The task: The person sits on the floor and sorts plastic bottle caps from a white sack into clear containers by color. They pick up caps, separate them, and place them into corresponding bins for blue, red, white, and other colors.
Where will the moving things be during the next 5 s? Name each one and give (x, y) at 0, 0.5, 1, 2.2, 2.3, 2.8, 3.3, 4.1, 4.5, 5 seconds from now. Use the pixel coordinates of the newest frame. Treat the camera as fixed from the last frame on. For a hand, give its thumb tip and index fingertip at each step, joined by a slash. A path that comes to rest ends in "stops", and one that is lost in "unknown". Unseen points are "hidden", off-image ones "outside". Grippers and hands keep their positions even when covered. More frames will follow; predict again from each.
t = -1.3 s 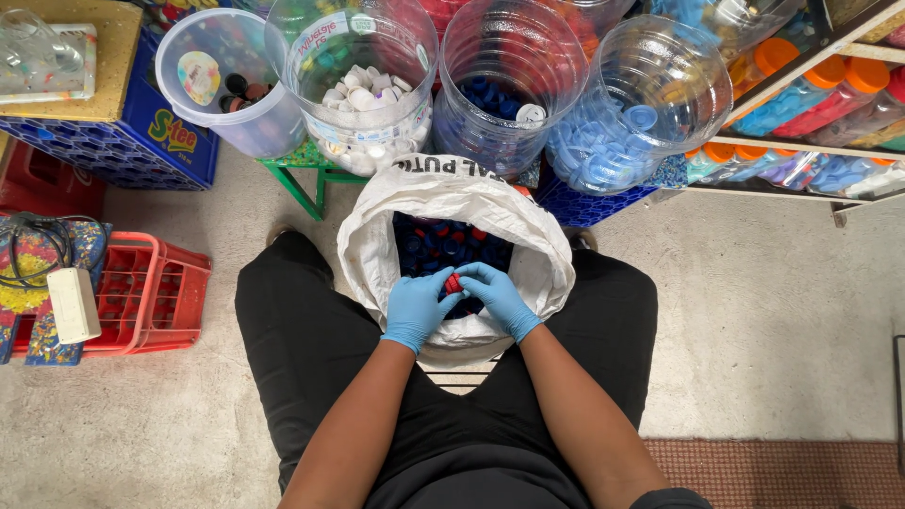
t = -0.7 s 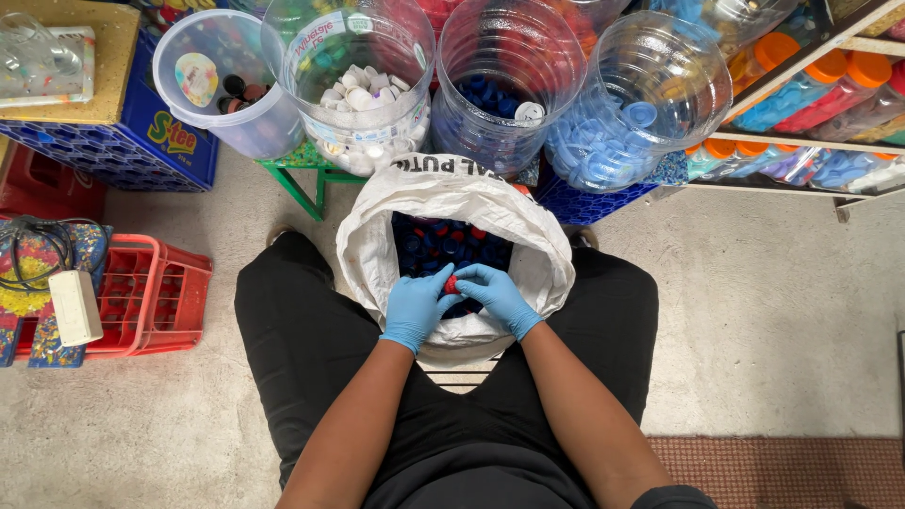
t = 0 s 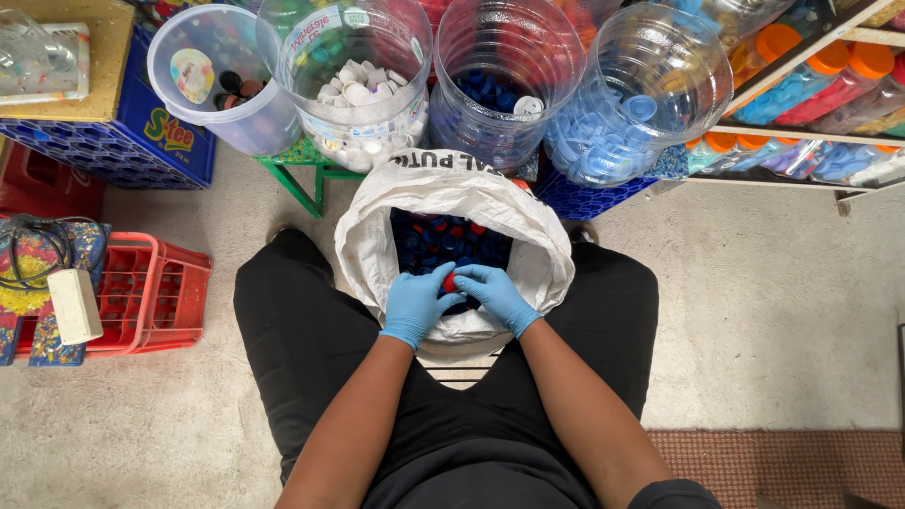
left hand: (456, 297)/(452, 265) (453, 296)/(455, 271) (454, 293)/(454, 258) (458, 291)/(458, 272) (459, 293)/(460, 271) (457, 294)/(459, 274) (460, 290)/(459, 269) (442, 279)/(446, 263) (449, 287)/(442, 284) (453, 299)/(444, 297)
right hand: (452, 279)/(448, 273) (447, 296)/(448, 280) (447, 288)/(450, 270) (453, 283)/(455, 279) (454, 286)/(456, 282) (454, 283)/(451, 284) (459, 283)/(458, 278) (456, 293)/(454, 268) stops

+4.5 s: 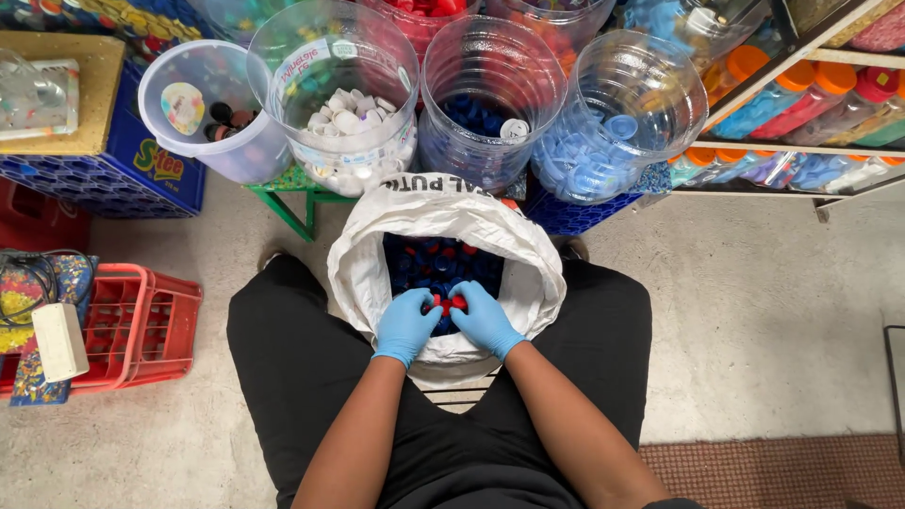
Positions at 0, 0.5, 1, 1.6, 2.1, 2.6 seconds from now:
red bottle cap: (458, 303) (450, 311) (467, 298) (467, 282) (459, 53) outside
right hand: (457, 312)/(451, 297) (452, 315)/(447, 306) (455, 301)/(453, 295) (456, 284)/(449, 277) (464, 36)/(442, 42) outside

